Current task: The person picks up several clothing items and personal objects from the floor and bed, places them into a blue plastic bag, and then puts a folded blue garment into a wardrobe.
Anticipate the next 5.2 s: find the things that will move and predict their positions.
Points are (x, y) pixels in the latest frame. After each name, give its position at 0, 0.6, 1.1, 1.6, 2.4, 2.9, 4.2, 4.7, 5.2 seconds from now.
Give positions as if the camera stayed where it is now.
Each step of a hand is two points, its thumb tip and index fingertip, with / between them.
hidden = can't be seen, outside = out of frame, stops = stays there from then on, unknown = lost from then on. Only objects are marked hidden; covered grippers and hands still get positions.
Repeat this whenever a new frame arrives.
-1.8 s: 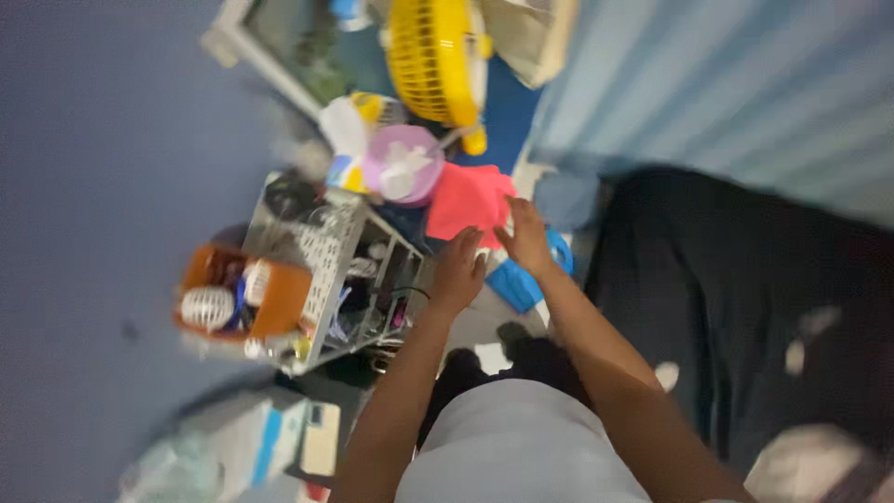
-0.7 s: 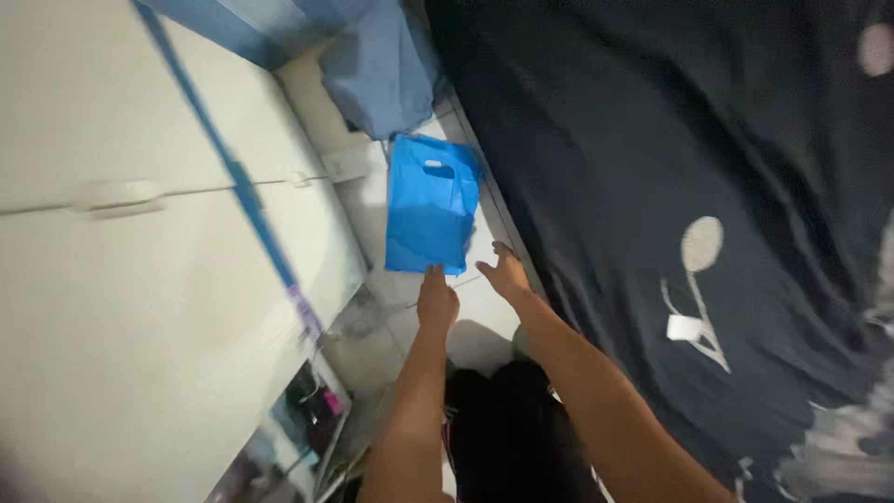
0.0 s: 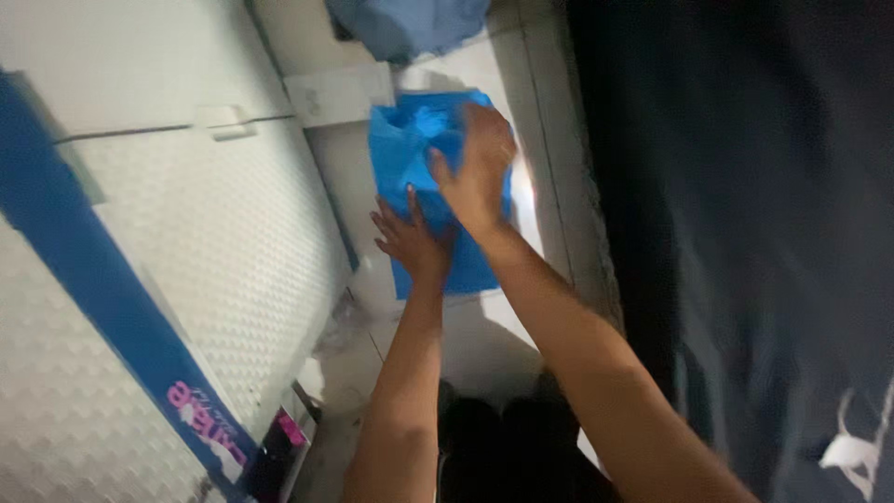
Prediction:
blue plastic bag: (426, 175) (457, 299) (692, 418) hidden hidden hidden outside outside outside
white carton with green patch: (339, 95) (432, 172) hidden hidden hidden hidden hidden hidden outside
small white paper slip: (848, 453) (848, 453) (848, 453) (848, 453) (848, 453) (848, 453) outside hidden hidden
left hand: (455, 224)/(407, 188) (441, 237)/(423, 208) outside/(750, 390) unknown
right hand: (435, 152)/(467, 107) (434, 220)/(470, 168) (888, 501)/(839, 310) unknown

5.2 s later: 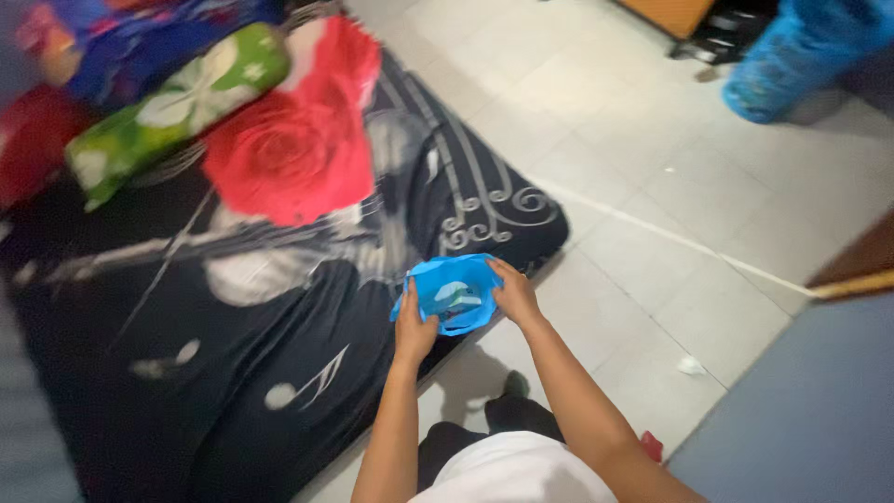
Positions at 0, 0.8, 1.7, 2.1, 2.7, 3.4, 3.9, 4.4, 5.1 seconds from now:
blue plastic bag: (453, 293) (652, 209) (693, 300) (711, 324) (758, 289) (732, 193) (724, 118) (760, 44) (743, 8)
white carton with green patch: (455, 296) (658, 221) (697, 299) (719, 296) (759, 292) (733, 210) (724, 127) (766, 55) (743, 12)
left hand: (432, 318)/(410, 277) (625, 204)/(648, 163) (671, 297)/(694, 277) (692, 320)/(725, 305) (727, 283)/(761, 258) (714, 178)/(729, 147) (687, 106)/(708, 66) (728, 47)/(735, 11) (723, 16)/outside
right hand: (497, 289)/(489, 261) (676, 243)/(700, 218) (665, 367)/(674, 367) (661, 361)/(669, 364) (757, 308)/(762, 307) (745, 228)/(778, 213) (771, 146)/(772, 125) (790, 61)/(796, 33) (764, 39)/(785, 36)

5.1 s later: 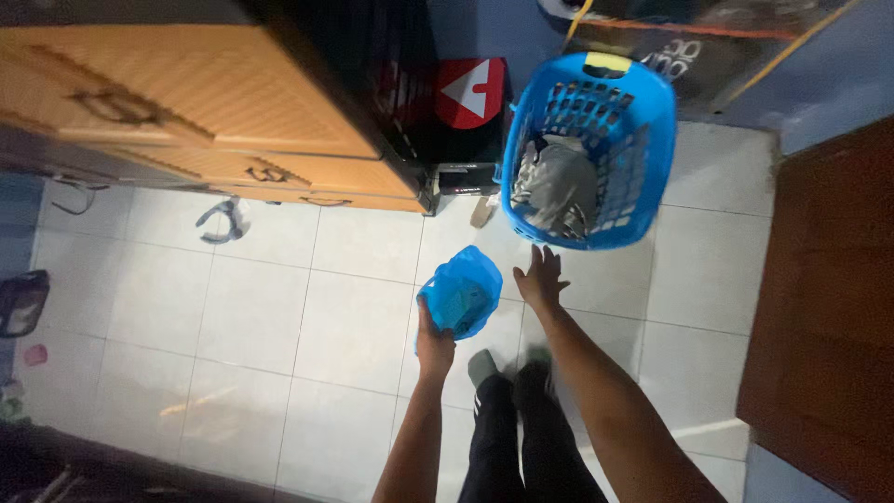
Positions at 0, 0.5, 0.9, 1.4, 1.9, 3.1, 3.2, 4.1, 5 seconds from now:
blue plastic bag: (461, 293) (461, 231) (469, 246) (458, 232) (459, 228) (494, 230) (497, 235) (448, 260) (221, 432)
white carton with green patch: (465, 302) (459, 270) (455, 249) (451, 229) (453, 226) hidden hidden hidden hidden
blue laundry basket: (587, 151) (599, 163) (633, 183) (633, 183) (633, 183) (621, 179) (609, 178) (573, 156) (573, 156)
clear plastic wrapper: hidden hidden (509, 170) (509, 170) (505, 200) (508, 221) (509, 225) (454, 258) (211, 478)
left hand: (444, 332)/(418, 296) (463, 271)/(438, 243) (459, 275)/(433, 248) (452, 255)/(432, 232) (452, 256)/(433, 230) (483, 264)/(458, 231) (485, 266)/(461, 232) (439, 304)/(405, 265) (227, 484)/(154, 476)
right hand: (515, 271)/(536, 245) (506, 218)/(500, 199) (541, 251)/(529, 231) (495, 211)/(495, 198) (517, 222)/(512, 223) (622, 229)/(680, 245) (615, 233)/(678, 244) (478, 249)/(492, 222) (244, 384)/(245, 372)

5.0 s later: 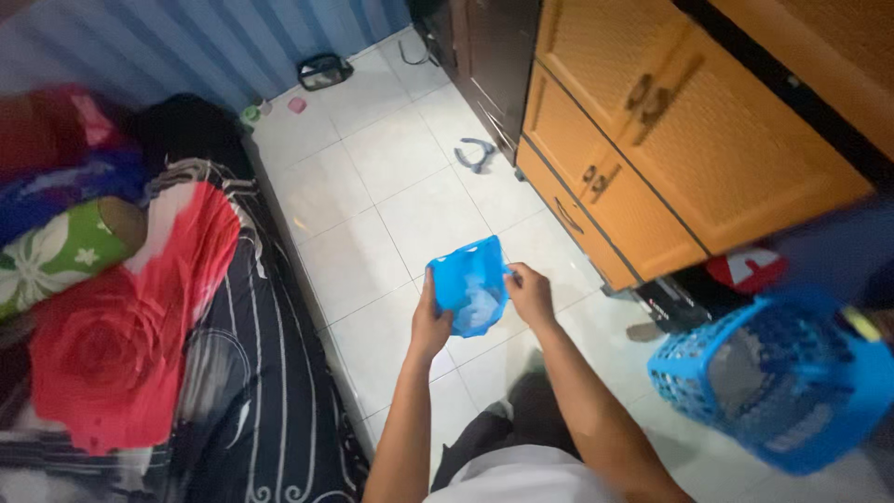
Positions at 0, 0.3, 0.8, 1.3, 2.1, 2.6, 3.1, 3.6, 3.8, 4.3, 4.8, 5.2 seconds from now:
blue plastic bag: (469, 285) (433, 235) (411, 158) (410, 141) (425, 131) (431, 141) (414, 148) (376, 82) (350, 42) outside outside outside
clear plastic wrapper: (475, 307) (448, 251) (417, 163) (414, 141) (433, 135) (433, 143) (421, 145) (384, 81) (362, 42) hidden hidden hidden
fuzzy grey pom-pom headband: (475, 155) (475, 155) (475, 155) (475, 155) (475, 155) (480, 156) (474, 161) (430, 18) outside outside outside outside
left hand: (445, 314)/(425, 267) (421, 258)/(394, 224) (416, 178)/(385, 160) (418, 157)/(395, 144) (437, 155)/(421, 136) (429, 155)/(407, 142) (416, 165)/(393, 156) (379, 107)/(348, 94) (357, 69)/(321, 55) outside outside outside
right hand: (504, 276)/(507, 270) (460, 226)/(461, 215) (457, 165)/(460, 156) (489, 171)/(499, 162) (481, 141)/(486, 141) (482, 165)/(483, 161) (471, 180)/(472, 178) (426, 31)/(430, 39) outside outside outside outside

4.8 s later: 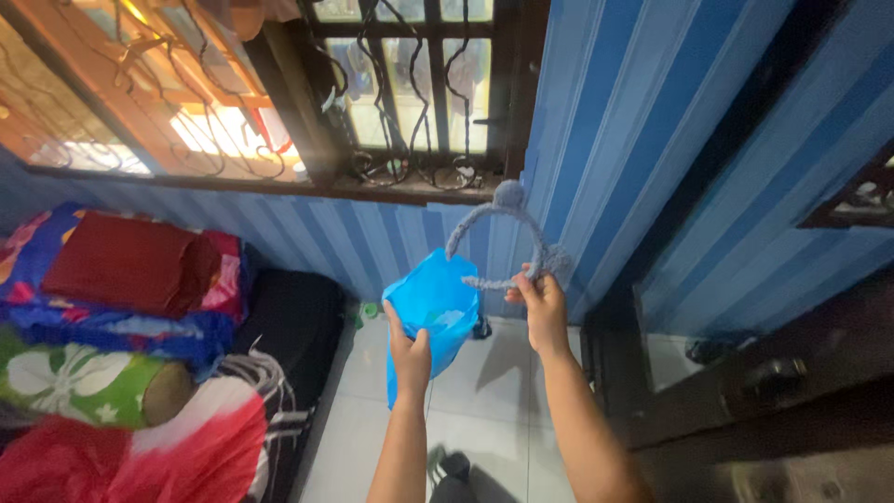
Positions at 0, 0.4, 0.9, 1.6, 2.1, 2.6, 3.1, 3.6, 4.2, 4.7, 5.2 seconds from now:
blue plastic bag: (434, 307) (436, 194) (427, 131) (388, 173) (336, 213) (349, 229) (411, 228) (440, 225) (445, 223) (444, 211) (436, 183)
clear plastic wrapper: hidden hidden hidden hidden (350, 219) (361, 236) (421, 234) (453, 232) (455, 231) (455, 218) (449, 190)
fuzzy grey pom-pom headband: (503, 243) (530, 75) outside (506, 22) stops
small pink cap: hidden hidden hidden hidden (405, 161) (405, 161) (434, 195) hidden hidden hidden hidden
crumpled white paper scrap: (465, 173) (465, 173) (465, 173) (465, 173) (465, 173) (465, 173) (465, 173) (465, 173) (474, 181) (477, 154) (449, 139)
left hand: (423, 333)/(386, 301) (418, 214)/(387, 182) (409, 145)/(381, 115) (378, 191)/(346, 166) (334, 235)/(299, 221) (356, 249)/(318, 239) (414, 251)/(379, 239) (442, 248)/(409, 237) (448, 242)/(415, 231) (447, 231)/(414, 219) (435, 204)/(405, 193)
right hand: (522, 278)/(521, 269) (525, 120)/(530, 115) outside (480, 124)/(479, 122) (393, 186)/(391, 184) (396, 202)/(392, 200) (436, 193)/(433, 191) (486, 191)/(483, 187) (476, 203)/(467, 198) (481, 177)/(478, 171) (454, 164)/(452, 160)

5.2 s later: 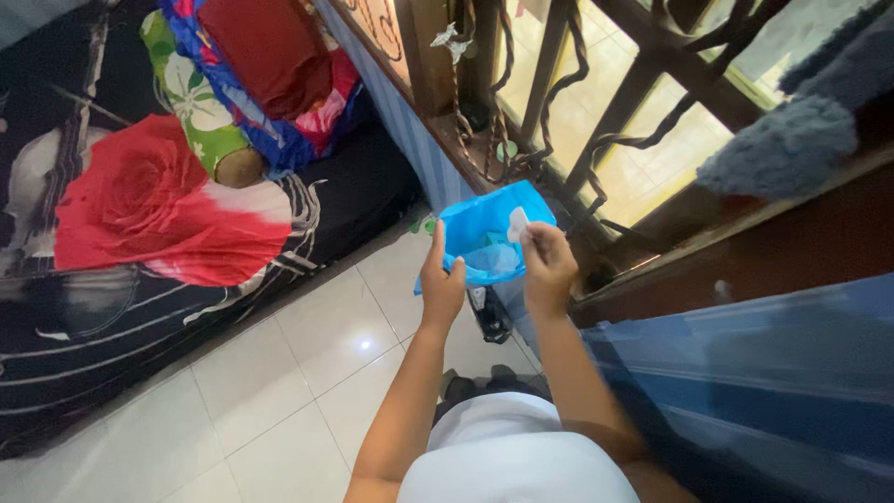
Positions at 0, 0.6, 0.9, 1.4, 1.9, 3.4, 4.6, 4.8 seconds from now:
blue plastic bag: (486, 238) (464, 264) (443, 268) (433, 286) (401, 270) (386, 298) (404, 287) (422, 267)
crumpled white paper scrap: (518, 224) (415, 242) (392, 255) (384, 271) (377, 274) (368, 281) (378, 281) (377, 277)
left hand: (459, 261)/(439, 221) (424, 253)/(423, 247) (401, 267)/(401, 261) (374, 272)/(380, 270) (377, 270)/(361, 268) (361, 286)/(360, 280) (376, 292)/(373, 285) (366, 290)/(370, 286)
right hand: (525, 236)/(529, 229) (437, 248)/(434, 237) (409, 256)/(409, 250) (406, 256)/(404, 260) (400, 266)/(395, 263) (386, 267)/(386, 260) (387, 278)/(395, 255) (394, 273)/(397, 248)

